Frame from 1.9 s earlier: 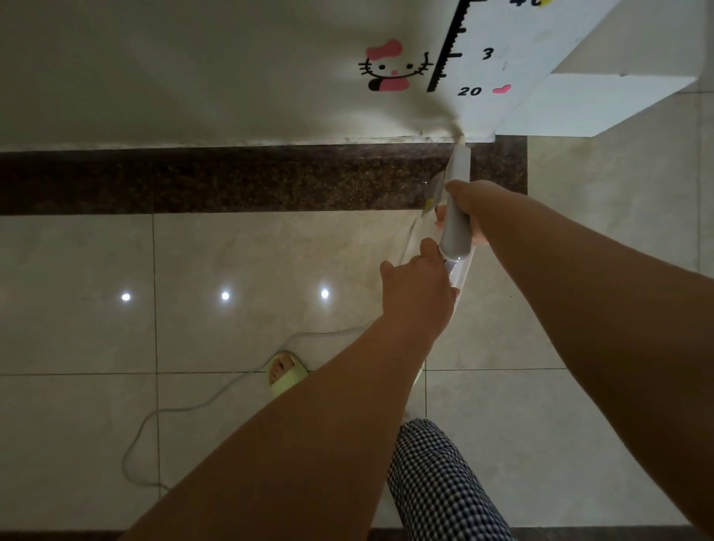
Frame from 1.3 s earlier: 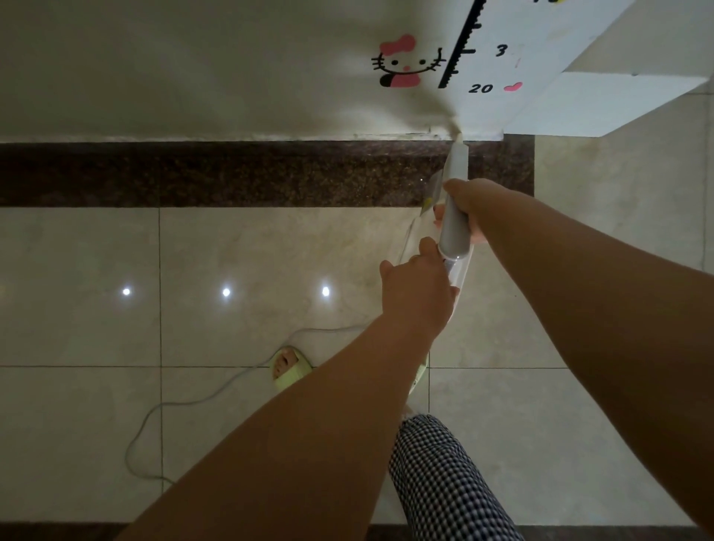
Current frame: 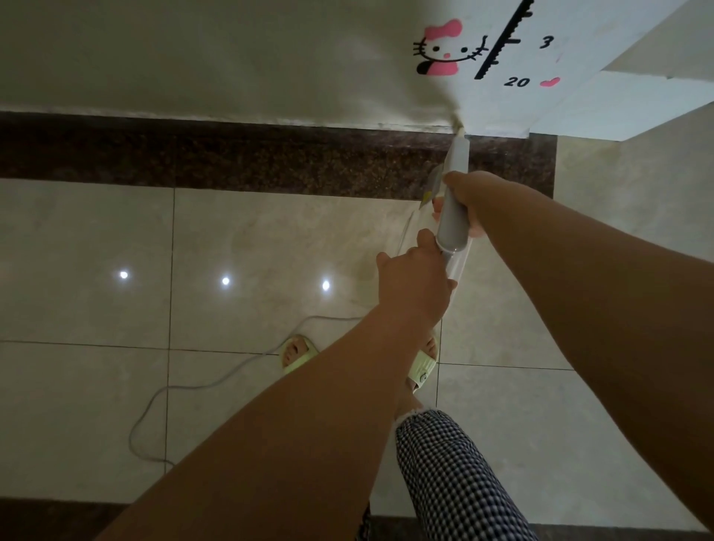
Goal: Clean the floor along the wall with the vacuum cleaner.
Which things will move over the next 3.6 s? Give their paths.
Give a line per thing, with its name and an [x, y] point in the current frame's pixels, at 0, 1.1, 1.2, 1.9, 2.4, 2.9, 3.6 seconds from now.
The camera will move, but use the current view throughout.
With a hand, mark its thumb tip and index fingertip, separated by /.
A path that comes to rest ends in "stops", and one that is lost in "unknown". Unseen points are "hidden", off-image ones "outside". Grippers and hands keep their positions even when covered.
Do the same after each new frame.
white and grey corded handheld vacuum cleaner: [445, 220] [422, 219] [420, 219] [396, 222] [381, 223] [370, 223] [352, 225]
left hand: [454, 271]/[428, 244] [433, 272]/[409, 245] [430, 273]/[405, 245] [408, 274]/[382, 248] [391, 275]/[367, 250] [380, 276]/[356, 251] [364, 278]/[338, 251]
right hand: [438, 179]/[443, 198] [418, 177]/[421, 195] [416, 177]/[420, 195] [391, 181]/[394, 200] [376, 181]/[380, 201] [362, 181]/[370, 202] [344, 182]/[353, 202]

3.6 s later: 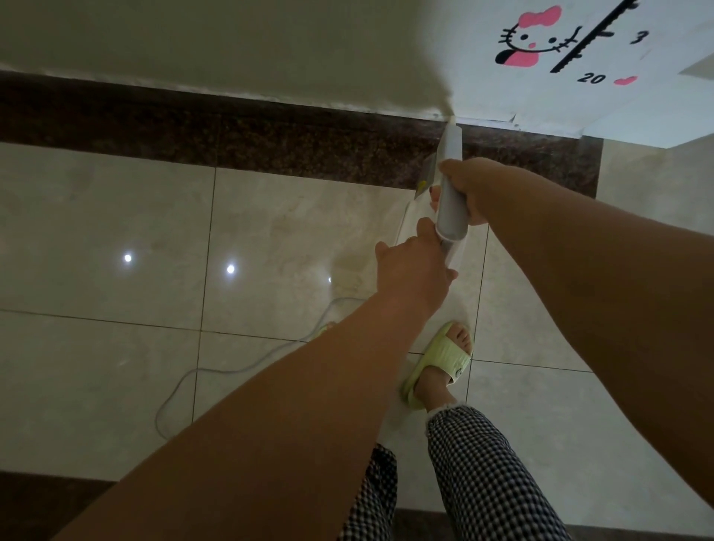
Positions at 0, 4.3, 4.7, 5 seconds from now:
white and grey corded handheld vacuum cleaner: [443, 209] [325, 211] [329, 205] [334, 206]
left hand: [455, 263]/[428, 234] [342, 261]/[315, 238] [341, 257]/[314, 235] [345, 258]/[317, 232]
right hand: [436, 165]/[441, 186] [308, 168]/[322, 185] [318, 160]/[331, 179] [324, 158]/[335, 180]

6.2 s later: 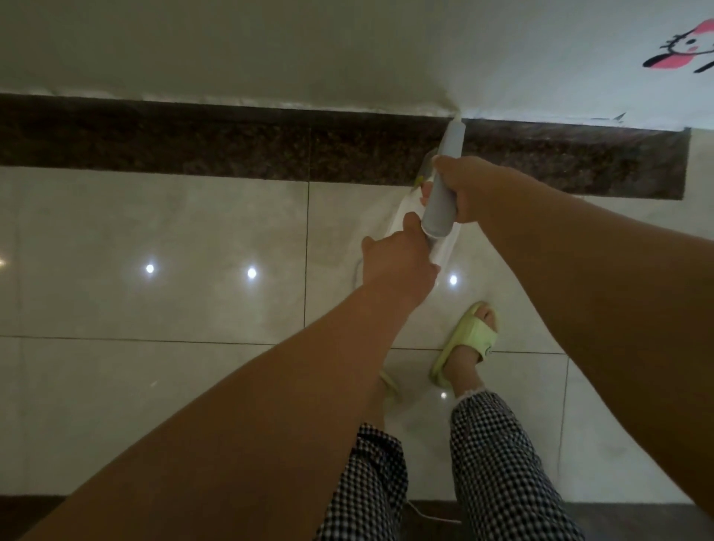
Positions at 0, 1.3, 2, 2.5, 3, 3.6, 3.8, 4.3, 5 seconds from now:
white and grey corded handheld vacuum cleaner: [433, 206] [421, 212] [403, 210] [380, 209] [356, 211] [339, 207] [348, 206] [346, 202] [271, 174]
left hand: [433, 257]/[414, 227] [429, 264]/[407, 240] [408, 261]/[387, 238] [385, 261]/[363, 237] [360, 261]/[339, 237] [334, 256]/[320, 235] [341, 257]/[330, 234] [342, 252]/[329, 228] [252, 221]/[238, 190]
right hand: [428, 159]/[440, 178] [414, 163]/[427, 180] [395, 159]/[411, 177] [370, 160]/[386, 179] [350, 162]/[365, 180] [338, 157]/[353, 177] [346, 153]/[355, 175] [340, 149]/[354, 172] [274, 126]/[290, 154]

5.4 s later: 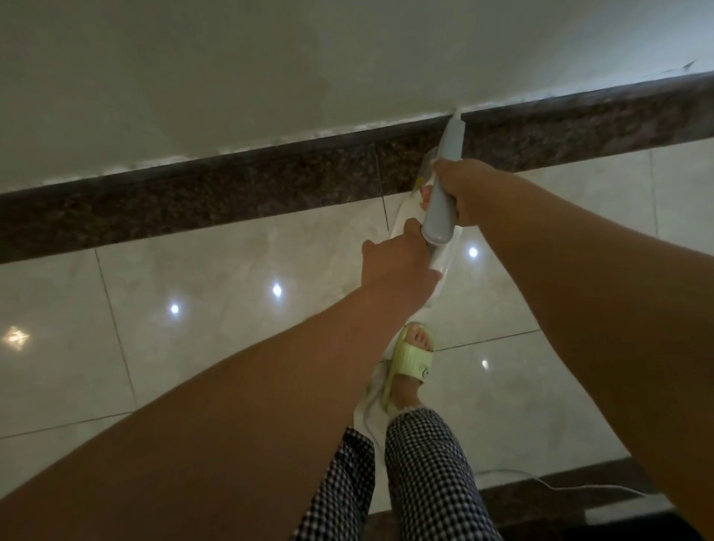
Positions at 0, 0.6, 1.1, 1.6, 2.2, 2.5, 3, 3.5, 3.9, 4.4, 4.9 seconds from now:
white and grey corded handheld vacuum cleaner: [433, 211] [450, 219] [453, 227] [443, 232] [412, 239] [403, 239] [394, 244] [375, 249] [362, 252] [349, 256] [338, 258]
left hand: [441, 261]/[418, 236] [463, 272]/[437, 246] [467, 281]/[442, 258] [459, 286]/[433, 261] [427, 294]/[399, 267] [417, 295]/[390, 270] [409, 299]/[381, 273] [391, 303]/[362, 278] [381, 307]/[351, 283] [367, 309]/[337, 287] [357, 313]/[327, 291]
right hand: [425, 161]/[437, 185] [440, 170]/[445, 190] [439, 181]/[447, 196] [429, 185]/[438, 198] [398, 191]/[407, 208] [387, 194]/[401, 209] [376, 196]/[390, 213] [356, 202]/[373, 217] [341, 205]/[359, 222] [327, 209]/[346, 226] [317, 211]/[336, 226]

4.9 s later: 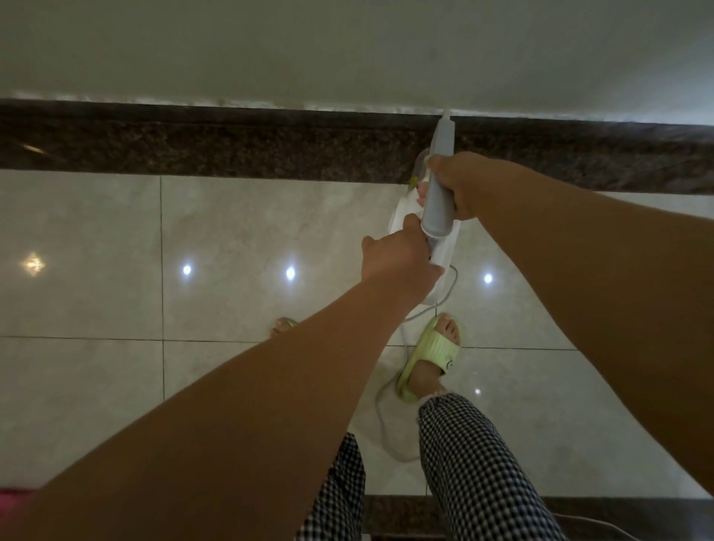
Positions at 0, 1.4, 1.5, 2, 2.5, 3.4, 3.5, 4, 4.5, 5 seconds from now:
white and grey corded handheld vacuum cleaner: [431, 206] [390, 209] [385, 209] [367, 212] [350, 211] [343, 222] [369, 225] [535, 200] [517, 184] [354, 192]
left hand: [442, 259]/[417, 233] [401, 263]/[378, 240] [398, 262]/[373, 238] [378, 263]/[355, 239] [359, 262]/[337, 237] [346, 282]/[332, 254] [368, 282]/[357, 251] [528, 242]/[520, 214] [501, 218]/[498, 196] [343, 236]/[333, 215]
right hand: [420, 159]/[428, 180] [379, 163]/[388, 184] [374, 162]/[386, 184] [356, 165]/[368, 185] [338, 165]/[352, 185] [350, 178]/[349, 198] [380, 183]/[377, 202] [544, 159]/[534, 181] [522, 149]/[518, 169] [353, 160]/[356, 179]

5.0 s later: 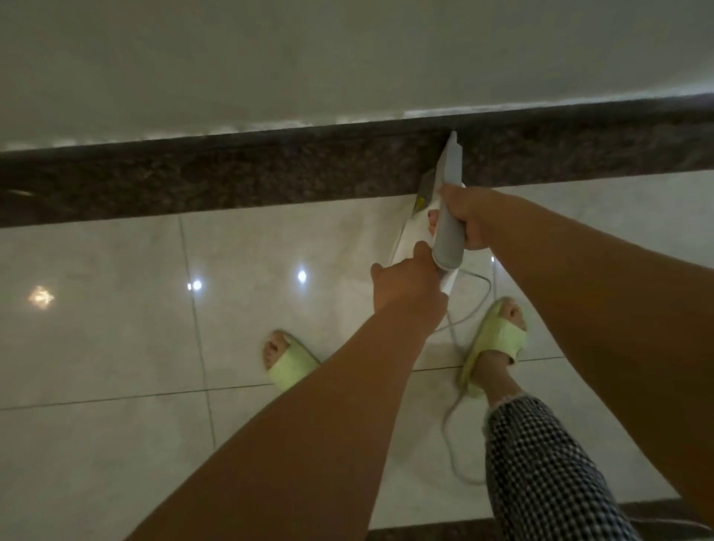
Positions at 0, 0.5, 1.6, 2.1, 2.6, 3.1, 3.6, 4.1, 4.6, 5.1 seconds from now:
white and grey corded handheld vacuum cleaner: [438, 231] [273, 251] [381, 258] [395, 254] [383, 259] [368, 264] [349, 270] [332, 270] [313, 271] [301, 274]
left hand: [435, 288]/[421, 264] [286, 316]/[265, 293] [395, 337]/[368, 306] [413, 332]/[386, 302] [403, 334]/[373, 300] [386, 338]/[356, 300] [367, 346]/[337, 311] [349, 346]/[321, 315] [328, 346]/[299, 314] [318, 350]/[288, 322]
right hand: [429, 191]/[430, 211] [273, 208]/[284, 228] [374, 192]/[390, 216] [378, 195]/[400, 214] [364, 198]/[386, 218] [348, 205]/[371, 222] [327, 213]/[353, 227] [314, 211]/[341, 225] [294, 213]/[325, 227] [284, 215]/[309, 233]

